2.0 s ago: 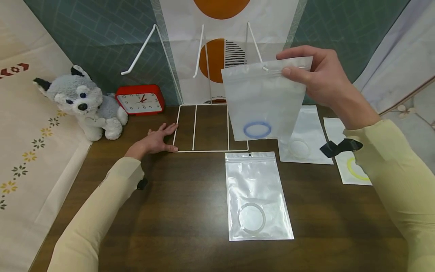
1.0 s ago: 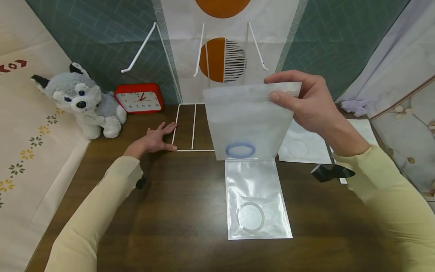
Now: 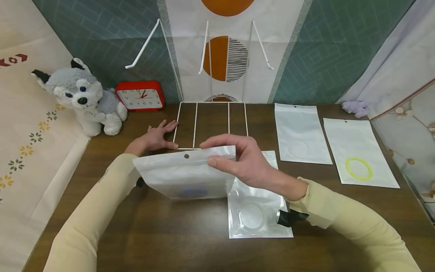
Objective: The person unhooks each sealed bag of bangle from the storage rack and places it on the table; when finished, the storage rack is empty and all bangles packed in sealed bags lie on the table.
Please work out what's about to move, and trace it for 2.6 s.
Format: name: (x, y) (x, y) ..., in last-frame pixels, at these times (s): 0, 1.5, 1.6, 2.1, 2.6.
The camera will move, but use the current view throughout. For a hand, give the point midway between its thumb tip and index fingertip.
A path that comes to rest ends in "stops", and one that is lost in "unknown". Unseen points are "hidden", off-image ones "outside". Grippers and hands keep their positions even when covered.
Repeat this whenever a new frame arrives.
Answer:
sealed bag with blue bangle: (188, 175) (196, 192) (196, 192) (197, 192) hidden

